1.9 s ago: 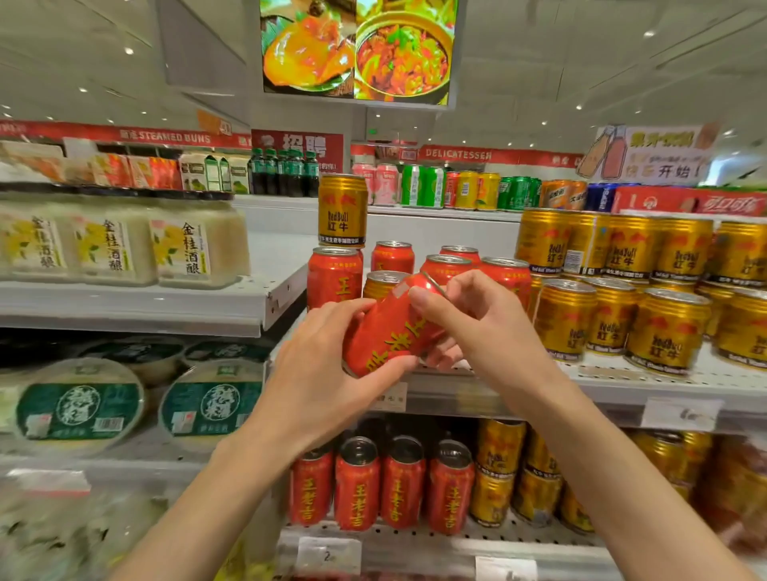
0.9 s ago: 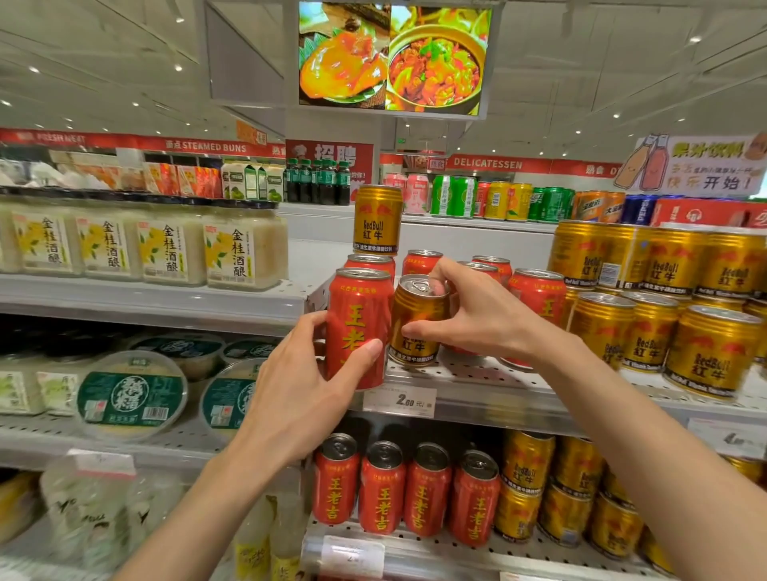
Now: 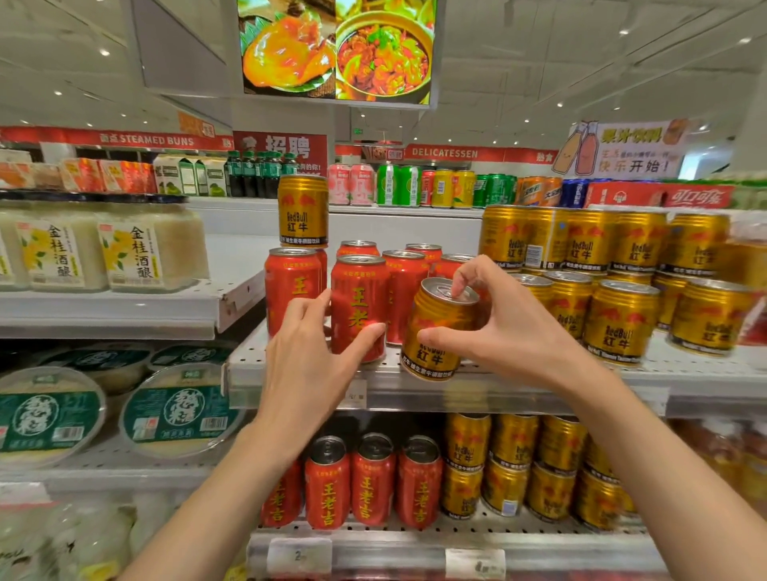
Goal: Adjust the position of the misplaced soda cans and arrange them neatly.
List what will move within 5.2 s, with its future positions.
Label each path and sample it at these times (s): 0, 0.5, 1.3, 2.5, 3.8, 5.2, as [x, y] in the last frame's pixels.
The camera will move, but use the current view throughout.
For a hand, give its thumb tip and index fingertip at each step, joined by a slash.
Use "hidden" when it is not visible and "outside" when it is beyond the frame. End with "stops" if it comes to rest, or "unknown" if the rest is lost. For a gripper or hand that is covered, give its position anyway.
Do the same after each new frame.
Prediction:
gold Red Bull can: [439, 329] [439, 343] [734, 356] [668, 305] stops
left hand: [381, 323]/[333, 283] [391, 387]/[376, 351] [740, 399]/[679, 353] [648, 347]/[614, 286] [528, 420]/[522, 394] [283, 261]/[280, 244]
right hand: [420, 329]/[453, 292] [438, 333]/[474, 316] [751, 340]/outside [699, 341]/[692, 338] [631, 426]/[624, 411] [306, 197]/[311, 157]

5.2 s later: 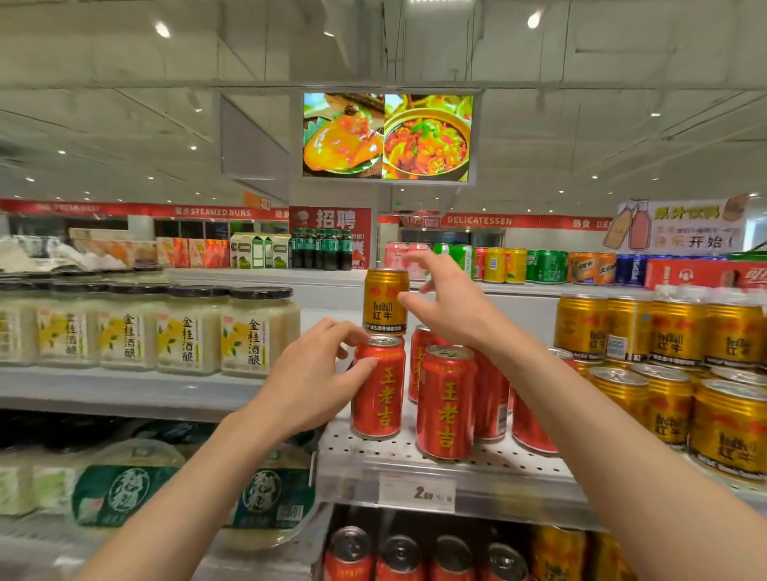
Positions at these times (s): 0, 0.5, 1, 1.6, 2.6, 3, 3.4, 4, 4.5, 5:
gold Red Bull can: [385, 301] [404, 303] [441, 303] [618, 463] outside outside outside stops
left hand: [379, 353]/[372, 335] [379, 350]/[371, 337] [435, 347]/[412, 301] [634, 543]/[587, 464] [723, 458]/[684, 415] [713, 467]/[666, 413] [733, 471]/[680, 421] outside/[632, 555] [458, 558]/[457, 522] [426, 454]/[424, 416]
right hand: [397, 291]/[400, 255] [398, 287]/[424, 281] [462, 280]/[489, 289] [701, 470]/[712, 479] outside outside outside outside outside/[580, 573] [489, 416]/[493, 383]

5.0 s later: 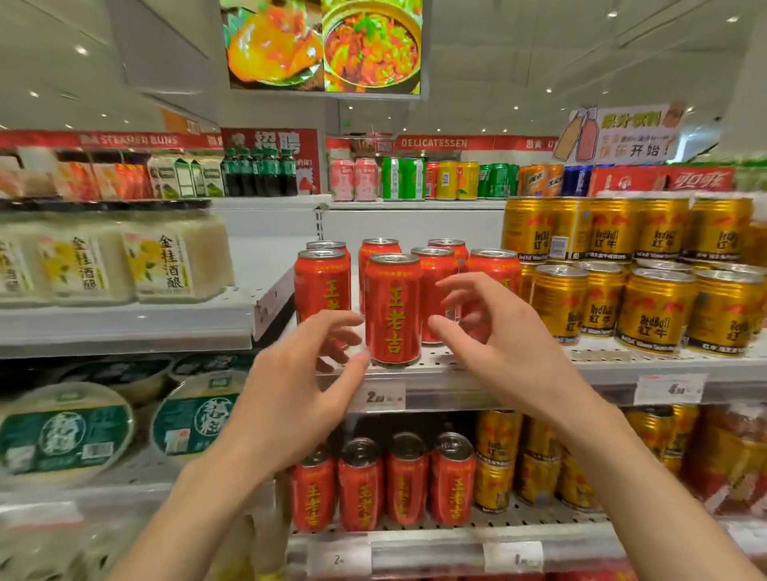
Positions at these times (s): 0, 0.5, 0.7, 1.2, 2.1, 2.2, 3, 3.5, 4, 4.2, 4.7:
red Wanglaoji can: [393, 309] [391, 309] [391, 309] [370, 304] stops
red Wanglaoji can: [322, 291] [321, 301] [322, 302] [312, 307] stops
red Wanglaoji can: [434, 287] [434, 287] [434, 287] [434, 287] [426, 295] [425, 295] [428, 302] stops
red Wanglaoji can: [495, 273] [495, 273] [495, 273] [495, 273] [495, 273] [495, 273] [495, 273] [488, 300] stops
left hand: [370, 356]/[367, 320] [346, 283]/[331, 232] [352, 288]/[339, 241] [333, 289]/[331, 246] [393, 284]/[381, 243] [390, 284]/[381, 243] [433, 287]/[420, 239] [449, 288]/[433, 245] [449, 286]/[434, 245] [422, 258]/[407, 236] [341, 232]/[331, 216]
right hand: [431, 314]/[436, 283] [376, 281]/[386, 247] [376, 281]/[386, 244] [353, 276]/[366, 242] [400, 264]/[430, 245] [404, 265]/[428, 246] [487, 230]/[485, 216] [482, 268]/[496, 247] [474, 269]/[488, 248] [475, 248]/[481, 242] [380, 222]/[386, 223]

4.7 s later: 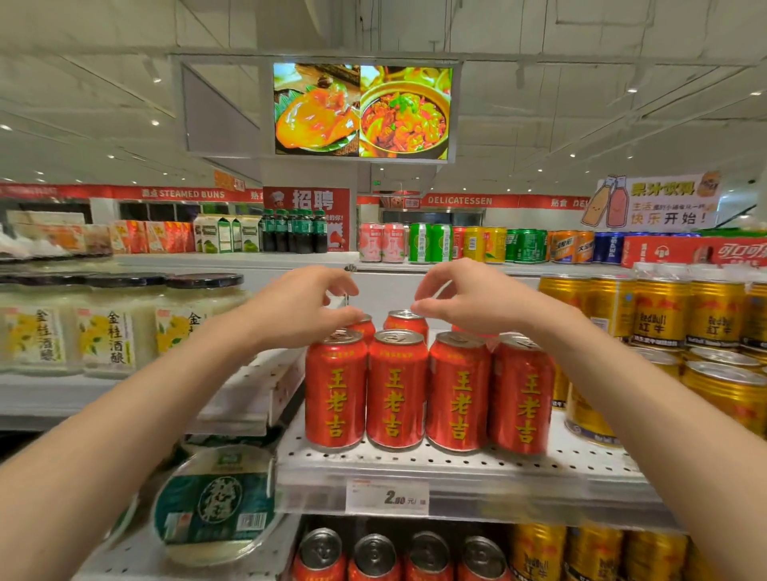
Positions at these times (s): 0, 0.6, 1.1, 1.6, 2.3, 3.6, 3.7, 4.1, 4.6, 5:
red Wanglaoji can: [478, 329] [478, 329] [478, 329] [474, 326] [453, 328] hidden hidden hidden [475, 330] [475, 330]
left hand: [369, 312]/[360, 293] [370, 326]/[369, 317] [374, 321]/[372, 314] [421, 325]/[412, 322] [421, 326]/[410, 323] outside outside outside [747, 543]/[744, 509] [678, 443]/[649, 391]
right hand: [410, 303]/[415, 302] [399, 324]/[407, 315] [397, 315]/[400, 306] [453, 323]/[460, 313] [443, 308]/[441, 311] outside outside outside outside outside

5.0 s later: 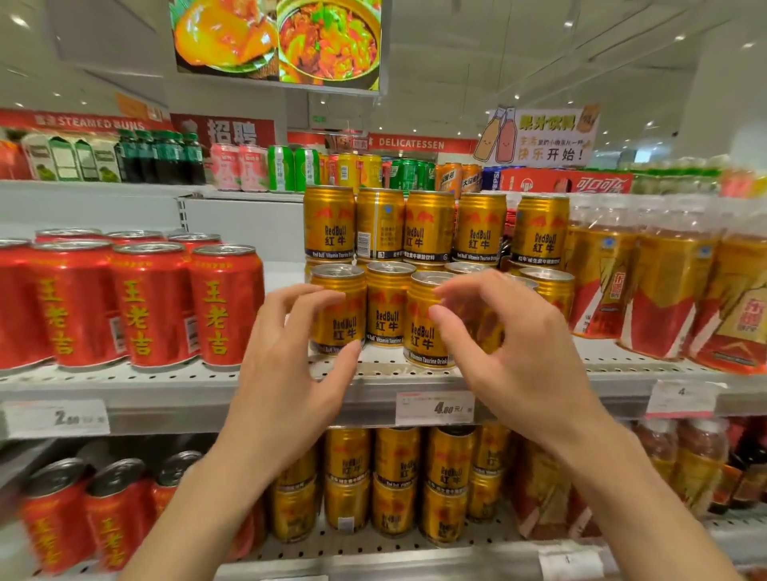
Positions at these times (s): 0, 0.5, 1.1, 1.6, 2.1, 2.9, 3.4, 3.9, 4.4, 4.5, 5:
gold Red Bull can: [509, 300] [509, 300] [509, 300] [509, 300] [509, 300] [509, 300] [509, 300] [509, 300] [507, 323] [505, 321] [501, 326]
gold Red Bull can: [431, 317] [432, 325] [434, 321] [391, 224] [337, 231] stops
gold Red Bull can: [387, 303] [387, 303] [387, 303] [387, 303] [387, 303] [393, 308] [393, 312] [393, 311] [401, 311] stops
left hand: [357, 344]/[340, 295] [366, 315]/[345, 258] [365, 317]/[338, 255] [379, 291]/[324, 229] [359, 262]/[326, 226] [364, 293]/[328, 233] [361, 291]/[309, 227] [364, 308]/[302, 240] [406, 324]/[400, 287] [419, 317]/[417, 284] [423, 317]/[422, 285]
right hand: [435, 313]/[434, 299] [380, 296]/[396, 262] [393, 301]/[409, 259] [365, 192]/[379, 157] [310, 210]/[328, 182] [375, 295]/[388, 271] [376, 302]/[398, 245] [378, 307]/[404, 240] [485, 273]/[482, 264] [483, 272]/[485, 268] [451, 302]/[462, 268]

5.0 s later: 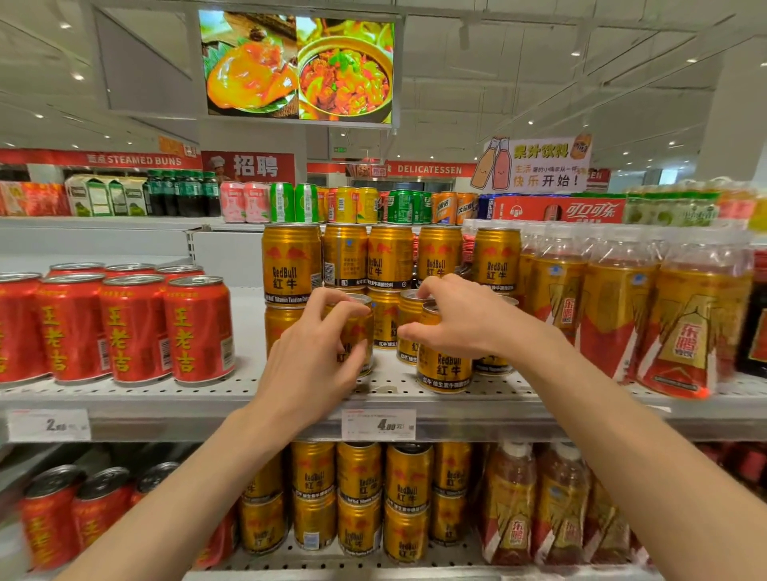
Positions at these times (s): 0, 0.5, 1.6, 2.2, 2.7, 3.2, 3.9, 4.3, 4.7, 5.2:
gold Red Bull can: [410, 326] [410, 326] [413, 338] [416, 338] hidden hidden [373, 349] stops
gold Red Bull can: [446, 349] [449, 347] [462, 340] [454, 336] [461, 337] [469, 337] [422, 357] stops
gold Red Bull can: [493, 361] [493, 361] [493, 361] [493, 361] [507, 331] [510, 337] [453, 337] [507, 322] stops
left hand: [366, 339]/[367, 311] [389, 335]/[384, 296] [433, 333]/[418, 288] [439, 333]/[426, 286] [474, 345]/[459, 290] [472, 346]/[458, 292] [361, 335]/[352, 319] [320, 348]/[247, 289] [323, 339]/[275, 273] [322, 340]/[273, 274]
right hand: [395, 326]/[414, 295] [405, 335]/[417, 292] [441, 348]/[440, 300] [471, 305]/[476, 265] [488, 333]/[506, 300] [493, 340]/[507, 291] [442, 332]/[454, 291] [354, 336]/[367, 276] [358, 339]/[363, 284] [330, 333]/[343, 279]

